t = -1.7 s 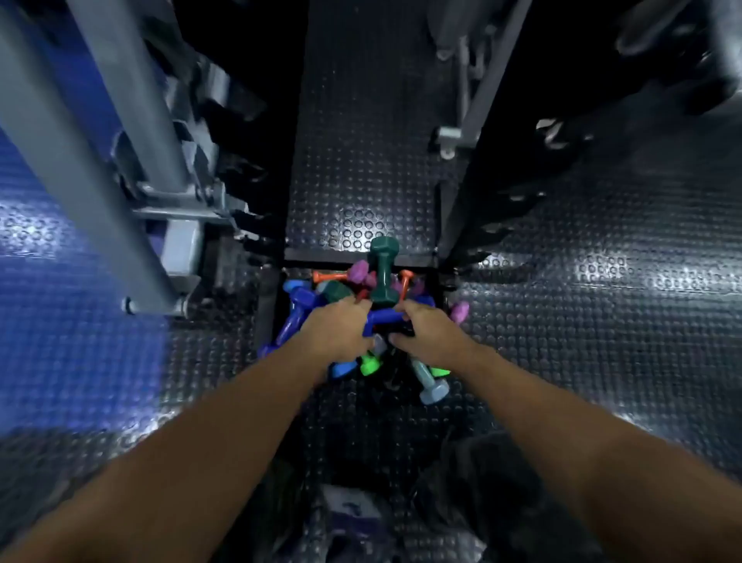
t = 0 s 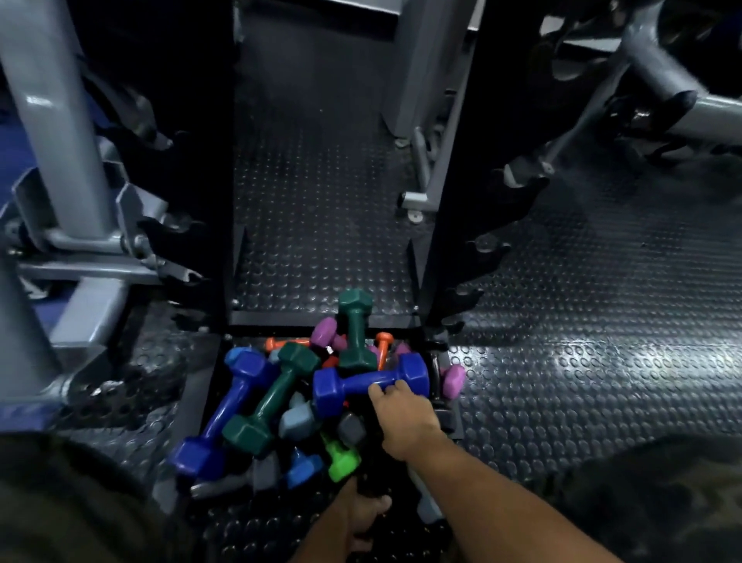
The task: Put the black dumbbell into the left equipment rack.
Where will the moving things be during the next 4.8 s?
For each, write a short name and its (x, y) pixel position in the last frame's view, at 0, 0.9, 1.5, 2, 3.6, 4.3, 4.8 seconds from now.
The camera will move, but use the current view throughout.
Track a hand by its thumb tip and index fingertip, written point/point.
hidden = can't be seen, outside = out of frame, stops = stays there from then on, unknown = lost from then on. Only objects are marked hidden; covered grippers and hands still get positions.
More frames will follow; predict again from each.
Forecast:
black dumbbell: hidden (282, 371) (143, 337) (155, 293) (186, 297) (182, 308) (179, 318)
left hand: (395, 503)/(387, 484) (255, 406)/(214, 372) (102, 332)/(97, 313) (155, 267)/(149, 248) (167, 245)/(176, 244) (153, 284)/(172, 269) (192, 351)/(190, 335)
right hand: (395, 435)/(380, 394) (314, 387)/(341, 345) (170, 372)/(195, 343) (161, 346)/(176, 338) (191, 323)/(166, 319) (186, 318)/(194, 337) (228, 366)/(253, 354)

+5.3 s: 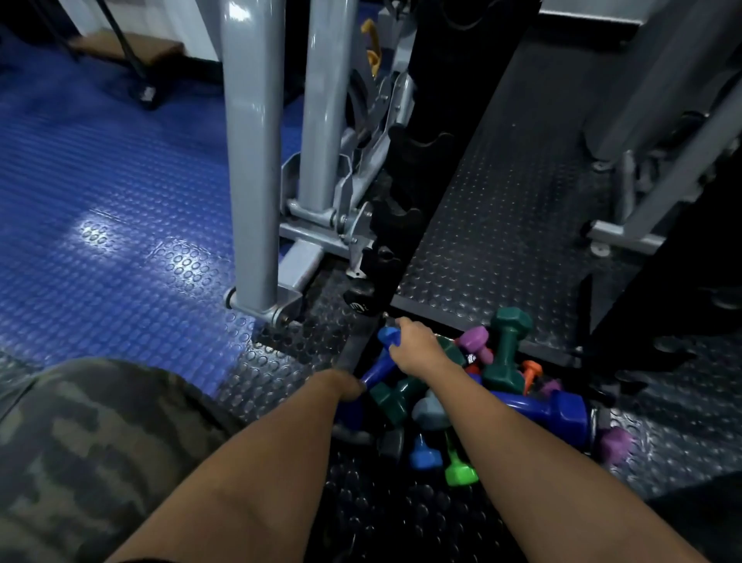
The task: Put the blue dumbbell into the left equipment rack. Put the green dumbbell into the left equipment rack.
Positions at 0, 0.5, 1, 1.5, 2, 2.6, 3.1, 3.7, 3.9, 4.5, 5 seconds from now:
dark blue dumbbell: (376, 373) (376, 376) (361, 348) (349, 260) (355, 225) (384, 240) (382, 249) (377, 260) stops
dark green dumbbell: (408, 389) (408, 389) (408, 389) (408, 389) (408, 389) (408, 389) (408, 389) (408, 389) (408, 389) (421, 376) (415, 382)
left hand: (363, 383)/(342, 383) (362, 404)/(350, 407) (333, 357)/(316, 350) (313, 246)/(303, 229) (349, 197)/(343, 177) (389, 189)/(383, 187) (362, 215)/(378, 199) (437, 355)/(417, 307) (458, 392)/(454, 350) (410, 383)/(394, 348) (420, 407)/(374, 379)
right hand: (393, 348)/(399, 329) (406, 365)/(403, 340) (393, 360)/(400, 325) (369, 315)/(392, 275) (360, 277)/(375, 266) (372, 278)/(381, 277) (374, 280)/(395, 264) (490, 353)/(508, 331) (510, 382)/(527, 362) (435, 350)/(447, 328) (429, 363)/(448, 349)

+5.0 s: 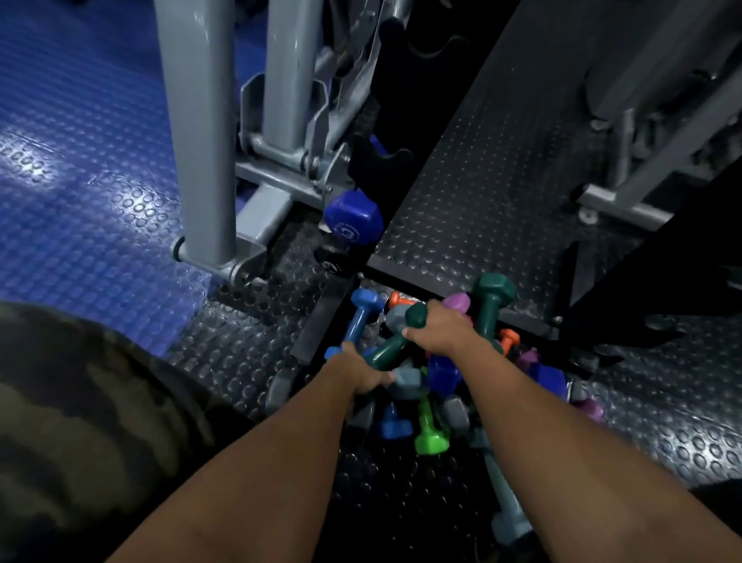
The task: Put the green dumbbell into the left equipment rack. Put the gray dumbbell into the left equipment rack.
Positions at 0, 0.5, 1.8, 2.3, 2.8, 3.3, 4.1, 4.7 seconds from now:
dark green dumbbell: (390, 349) (382, 305) (371, 81) (385, 127) (376, 149) stops
gray dumbbell: (354, 414) (354, 414) (354, 414) (354, 414) (354, 414) (354, 414) (354, 414) (320, 402)
left hand: (393, 377)/(345, 345) (349, 323)/(336, 298) (377, 49)/(383, 30) (379, 96)/(410, 73) (355, 128)/(364, 101) (445, 301)/(445, 225) (329, 368)/(326, 324) (292, 402)/(292, 367)
right hand: (406, 331)/(426, 316) (405, 299)/(425, 279) (360, 155)/(394, 153) (366, 160)/(406, 157) (397, 216)/(420, 190) (467, 301)/(485, 271) (353, 393)/(360, 354) (362, 420)/(355, 397)

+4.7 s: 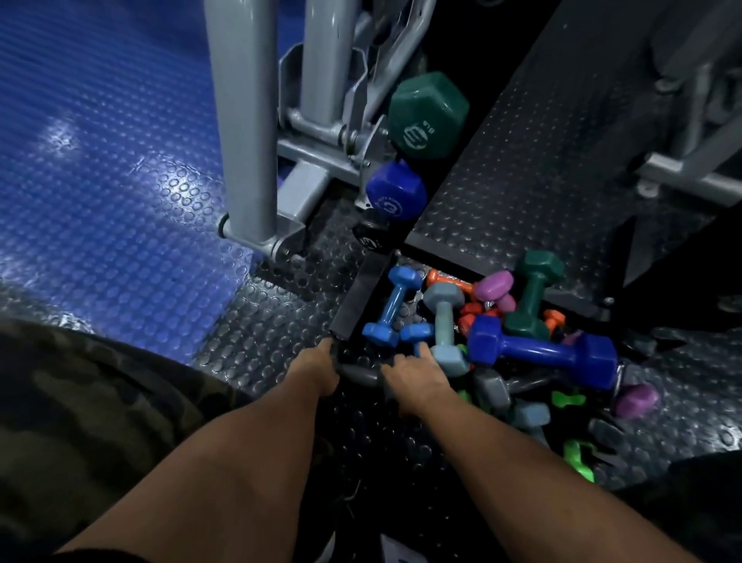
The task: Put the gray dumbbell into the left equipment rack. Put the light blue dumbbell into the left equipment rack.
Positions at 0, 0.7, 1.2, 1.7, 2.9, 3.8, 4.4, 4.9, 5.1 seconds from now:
gray dumbbell: (361, 375) (378, 238) outside outside outside outside stops
left hand: (331, 375)/(331, 341) (340, 232)/(316, 222) outside outside outside (568, 255)/(592, 137) (476, 299)/(493, 233) (466, 301)/(461, 268) (460, 306)/(458, 277)
right hand: (400, 394)/(392, 372) (418, 299)/(421, 217) (486, 81)/outside (433, 9)/outside (509, 28)/outside (618, 235)/(664, 174) (533, 336)/(554, 298) (444, 341)/(457, 360) (450, 346)/(456, 367)

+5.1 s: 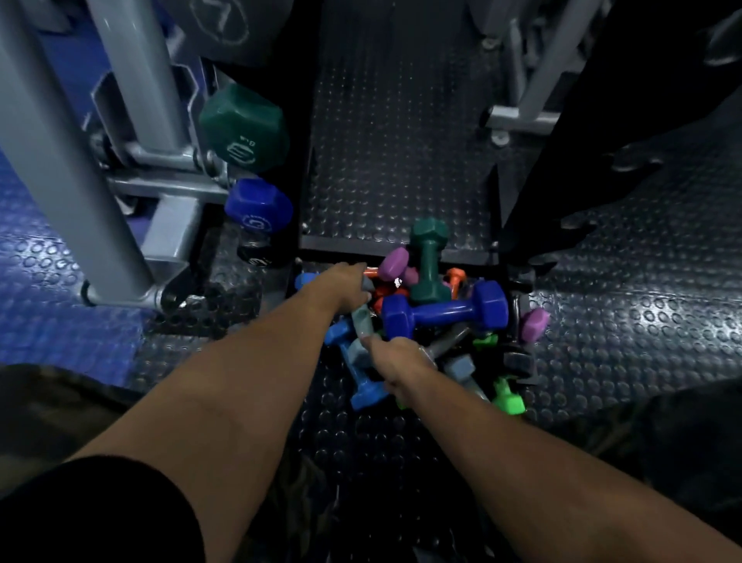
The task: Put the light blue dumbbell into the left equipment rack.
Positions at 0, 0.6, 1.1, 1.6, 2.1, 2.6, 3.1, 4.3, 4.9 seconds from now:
pale gray-blue dumbbell: (363, 322) (361, 323) (346, 291) (362, 218) outside outside outside outside outside
left hand: (367, 296)/(359, 268) (367, 293)/(358, 284) (325, 251)/(307, 247) (293, 188)/(265, 208) outside unknown
right hand: (366, 337)/(379, 354) (346, 340)/(376, 353) (334, 327)/(380, 315) (410, 221)/(438, 184) outside unknown

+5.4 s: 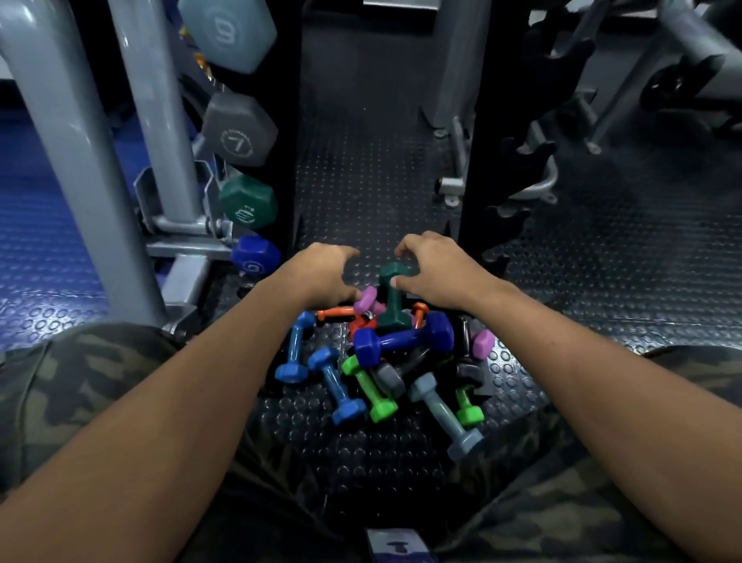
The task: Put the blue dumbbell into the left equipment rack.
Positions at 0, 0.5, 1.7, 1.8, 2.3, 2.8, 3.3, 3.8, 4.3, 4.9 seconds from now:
small medium-blue dumbbell: (296, 346) (296, 346) (290, 343) (291, 342) (291, 303) (172, 129) outside outside outside outside
left hand: (361, 294)/(357, 246) (328, 310)/(320, 290) (299, 362)/(285, 369) (295, 364)/(282, 369) (271, 324)/(268, 320) (137, 166)/(132, 115) outside outside outside outside
right hand: (390, 281)/(397, 254) (346, 305)/(353, 285) (293, 329)/(293, 313) (297, 328)/(295, 313) (311, 299)/(311, 266) (260, 162)/(262, 102) outside outside outside outside

